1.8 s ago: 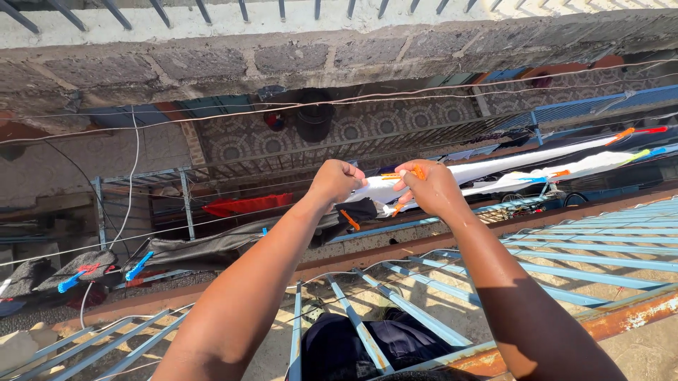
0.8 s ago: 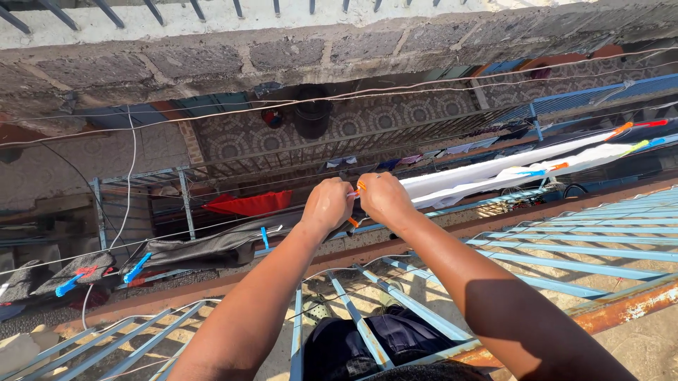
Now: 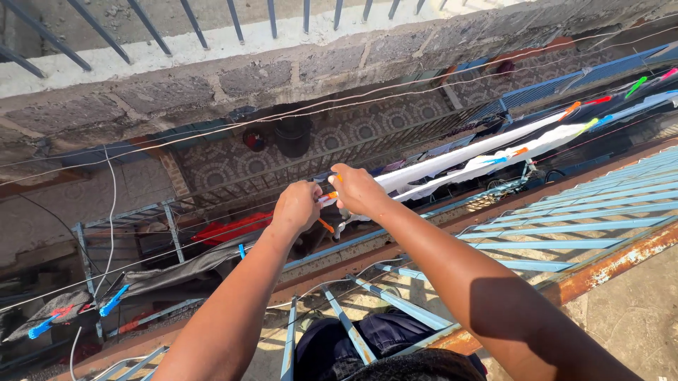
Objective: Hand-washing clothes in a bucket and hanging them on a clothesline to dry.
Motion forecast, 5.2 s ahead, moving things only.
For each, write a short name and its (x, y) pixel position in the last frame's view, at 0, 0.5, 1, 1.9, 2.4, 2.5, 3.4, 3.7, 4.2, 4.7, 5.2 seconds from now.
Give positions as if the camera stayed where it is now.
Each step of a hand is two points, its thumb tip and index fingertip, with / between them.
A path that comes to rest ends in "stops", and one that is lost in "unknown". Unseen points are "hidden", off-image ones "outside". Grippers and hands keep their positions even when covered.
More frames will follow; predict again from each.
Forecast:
white garment: (440, 162) (501, 195) (501, 195) (478, 159) (468, 158) (467, 161) (504, 165) stops
orange clothespin: (339, 178) (425, 195) (512, 178) (483, 143) (469, 148) (466, 151) (478, 148) (478, 148) (478, 148) (478, 148) hidden
left hand: (319, 203)/(317, 196) (417, 191)/(413, 182) (493, 168)/(490, 167) (460, 159)/(457, 150) (454, 157)/(453, 155) (453, 158)/(453, 156) (465, 158)/(455, 138) (486, 170)/(470, 151) (558, 194)/(561, 167) outside outside
right hand: (334, 183)/(334, 177) (427, 197)/(416, 202) (520, 178)/(499, 175) (490, 138)/(477, 142) (473, 142)/(467, 145) (471, 145)/(467, 150) (498, 146)/(495, 119) (512, 156)/(507, 131) (629, 182)/(617, 163) outside outside

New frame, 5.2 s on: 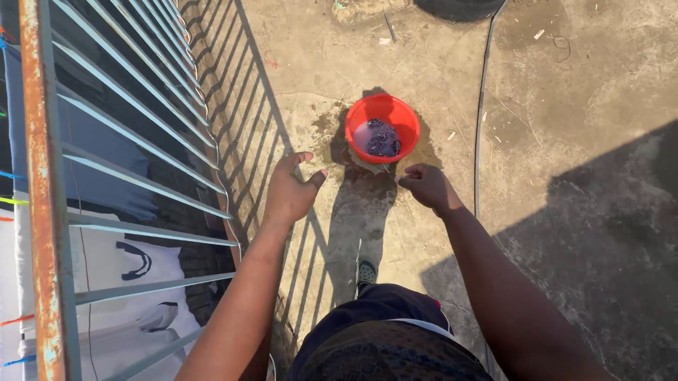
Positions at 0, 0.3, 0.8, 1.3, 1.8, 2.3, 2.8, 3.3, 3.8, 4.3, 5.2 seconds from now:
dark blue patterned garment: (382, 140) (382, 140) (382, 140) (382, 140) (382, 139) (380, 122) (379, 130) (385, 116) (378, 124) stops
left hand: (324, 174)/(307, 157) (359, 131)/(346, 123) (388, 91)/(382, 91) (403, 90)/(395, 95) (385, 138)/(380, 143) (372, 131)/(371, 139) (381, 129)/(383, 130) (384, 123)/(377, 130) (376, 127)/(376, 130) (384, 128)/(385, 135) (373, 121)/(379, 130)
right hand: (398, 181)/(407, 174) (412, 148)/(420, 145) (419, 120)/(430, 122) (410, 128)/(414, 124) (392, 154)/(391, 148) (374, 135)/(375, 139) (386, 134)/(385, 145) (384, 121)/(387, 123) (383, 128)/(386, 135) (391, 119)/(388, 124) (376, 123)/(375, 131)

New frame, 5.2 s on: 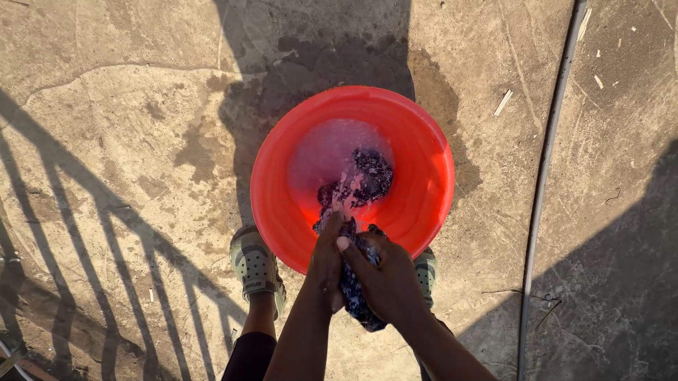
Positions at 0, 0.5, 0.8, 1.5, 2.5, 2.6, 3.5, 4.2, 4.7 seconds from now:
dark blue patterned garment: (353, 228) (363, 209) (355, 220) (352, 216) (350, 197) (351, 202) (345, 197) (373, 210) (346, 209)
left hand: (332, 213)/(353, 216) (382, 224)/(378, 212) (337, 201)/(354, 214) (336, 196)/(350, 208) (350, 219)/(357, 229) (359, 223)/(367, 230) (371, 221)/(367, 214) (387, 233)/(386, 210) (348, 221)/(351, 227)
right hand: (345, 247)/(346, 251) (357, 181)/(350, 174) (346, 244)/(352, 257) (347, 255)/(349, 240) (364, 185)/(371, 210) (357, 185)/(373, 196) (350, 190)/(351, 177) (361, 173)/(364, 156) (363, 215)/(366, 239)

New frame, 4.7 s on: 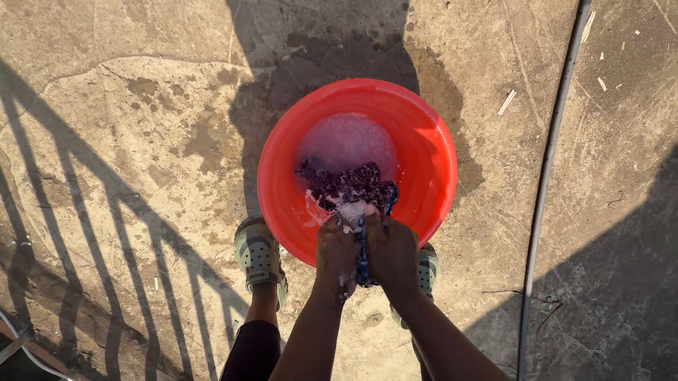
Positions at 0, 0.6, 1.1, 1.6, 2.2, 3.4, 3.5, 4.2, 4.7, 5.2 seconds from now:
dark blue patterned garment: (355, 201) (363, 231) (359, 195) (360, 205) (357, 216) (345, 186) (348, 185) (380, 285) outside hidden
left hand: (355, 218)/(358, 224) (344, 217)/(353, 231) (370, 206)/(380, 197) (354, 226)/(358, 211) (357, 222)/(365, 214) (345, 200)/(344, 191) (348, 206)/(347, 193) (378, 197)/(377, 199) unknown
right hand: (370, 212)/(373, 236) (362, 284)/(369, 268) (379, 186)/(375, 186) (371, 173)/(370, 182) (363, 194)/(375, 207) (372, 200)/(377, 187) (369, 201)/(373, 191) (415, 380)/(416, 354) outside unknown

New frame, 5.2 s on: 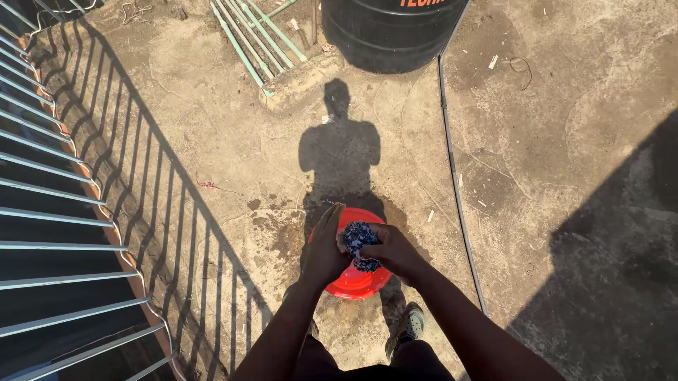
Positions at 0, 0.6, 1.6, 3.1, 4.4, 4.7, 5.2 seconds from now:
dark blue patterned garment: (359, 243) (378, 244) (390, 236) (403, 229) (389, 226) (370, 223) (354, 236)
left hand: (351, 246)/(334, 205) (379, 244)/(371, 224) (386, 259)/(383, 240) (413, 230)/(407, 203) (399, 228)/(457, 154) (395, 211)/(393, 185) (373, 210)/(362, 198)
right hand: (364, 252)/(353, 239) (370, 267)/(381, 225) (423, 259)/(410, 207) (364, 273)/(439, 191) (371, 234)/(354, 191) (345, 227)/(338, 208) (346, 220)/(351, 214)

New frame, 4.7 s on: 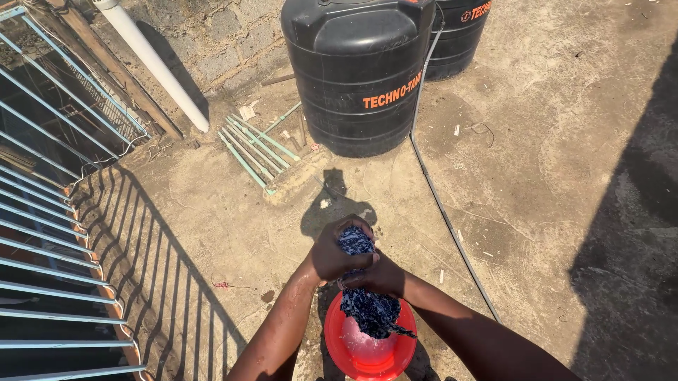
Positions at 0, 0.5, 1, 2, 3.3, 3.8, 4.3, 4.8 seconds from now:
dark blue patterned garment: (363, 277) (360, 297) (377, 279) (374, 304) (381, 276) (384, 271) (378, 277) (378, 267)
left hand: (376, 261)/(370, 242) (369, 268)/(358, 260) (375, 243)/(368, 218) (377, 260)/(370, 258) (383, 303)/(383, 273) (384, 287)/(348, 263) (384, 306)/(388, 274) (394, 311)/(393, 275)
right hand: (345, 286)/(338, 271) (352, 285)/(356, 278) (368, 280)/(364, 259) (350, 289)/(361, 264) (365, 276)/(366, 266) (363, 274)/(368, 263) (362, 277)/(360, 264) (407, 272)/(401, 273)

